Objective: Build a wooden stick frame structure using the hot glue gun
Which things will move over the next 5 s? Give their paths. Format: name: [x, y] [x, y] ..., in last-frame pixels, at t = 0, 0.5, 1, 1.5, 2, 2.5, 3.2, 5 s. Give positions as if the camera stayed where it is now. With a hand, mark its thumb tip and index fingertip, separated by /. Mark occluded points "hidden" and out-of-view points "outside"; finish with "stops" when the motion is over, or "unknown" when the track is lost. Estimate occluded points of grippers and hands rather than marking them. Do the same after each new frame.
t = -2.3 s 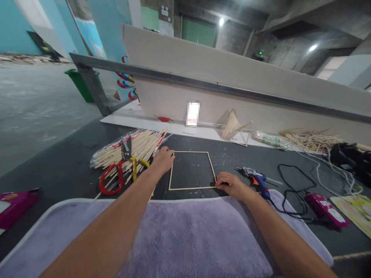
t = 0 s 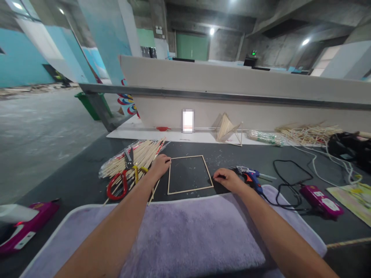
blue hot glue gun: [251, 176] [251, 176] [251, 176] [251, 176] [251, 176] [251, 176] [251, 176] [242, 172]
thin wooden stick: hidden hidden [163, 185] [163, 185] [163, 185] [163, 185] [163, 185] [158, 160]
left hand: [170, 161]/[171, 161] [169, 161]/[170, 156] [157, 171]/[164, 161] [170, 159]/[172, 158] [171, 161]/[172, 159] [171, 163]/[172, 159] [161, 162]/[160, 164] [159, 156]/[158, 156]
right hand: [217, 179]/[215, 180] [217, 185]/[215, 184] [217, 184]/[214, 183] [215, 187]/[213, 184] [214, 186]/[212, 184] [214, 187]/[208, 181] [215, 183]/[209, 178] [247, 169]/[248, 174]

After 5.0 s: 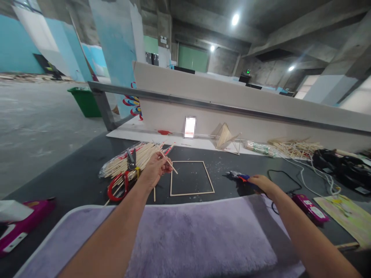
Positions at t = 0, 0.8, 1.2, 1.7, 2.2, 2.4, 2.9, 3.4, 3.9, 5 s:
blue hot glue gun: [242, 178] [215, 181] [214, 181] [214, 181] [214, 182] [214, 181] [231, 168] [242, 172] [240, 168] [241, 173]
thin wooden stick: [168, 161] [175, 162] [176, 161] [176, 162] [176, 162] [176, 162] [177, 163] [178, 166] [180, 152] [203, 148]
left hand: [169, 158]/[167, 157] [178, 163]/[177, 161] [180, 164]/[179, 163] [181, 165]/[180, 163] [181, 165]/[180, 164] [181, 165]/[180, 164] [180, 165]/[179, 163] [182, 172]/[182, 168] [186, 157]/[184, 155] [204, 153]/[204, 152]
right hand: [248, 176]/[248, 180] [210, 192]/[208, 188] [208, 191]/[210, 193] [207, 190]/[213, 198] [207, 191]/[209, 194] [208, 190]/[209, 194] [224, 175]/[224, 179] [237, 173]/[240, 180] [237, 169]/[238, 175] [206, 162]/[204, 161]

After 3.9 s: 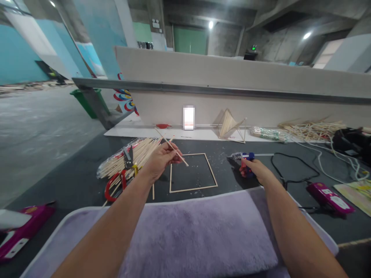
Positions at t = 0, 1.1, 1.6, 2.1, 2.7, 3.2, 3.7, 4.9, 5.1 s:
thin wooden stick: [173, 148] [201, 140] [200, 141] [200, 141] [199, 141] [199, 141] [200, 142] [205, 140] [205, 140]
left hand: [180, 152]/[178, 150] [204, 145]/[203, 144] [202, 144]/[202, 143] [202, 144]/[202, 143] [201, 144]/[201, 143] [201, 144]/[201, 143] [202, 145]/[202, 144] [204, 151]/[205, 150] [204, 151]/[205, 150]
right hand: [242, 160]/[243, 166] [207, 154]/[205, 153] [208, 158]/[207, 158] [205, 156]/[205, 154] [205, 156]/[203, 152] [205, 157]/[203, 152] [205, 157]/[204, 153] [204, 158]/[203, 156] [204, 158]/[203, 156]

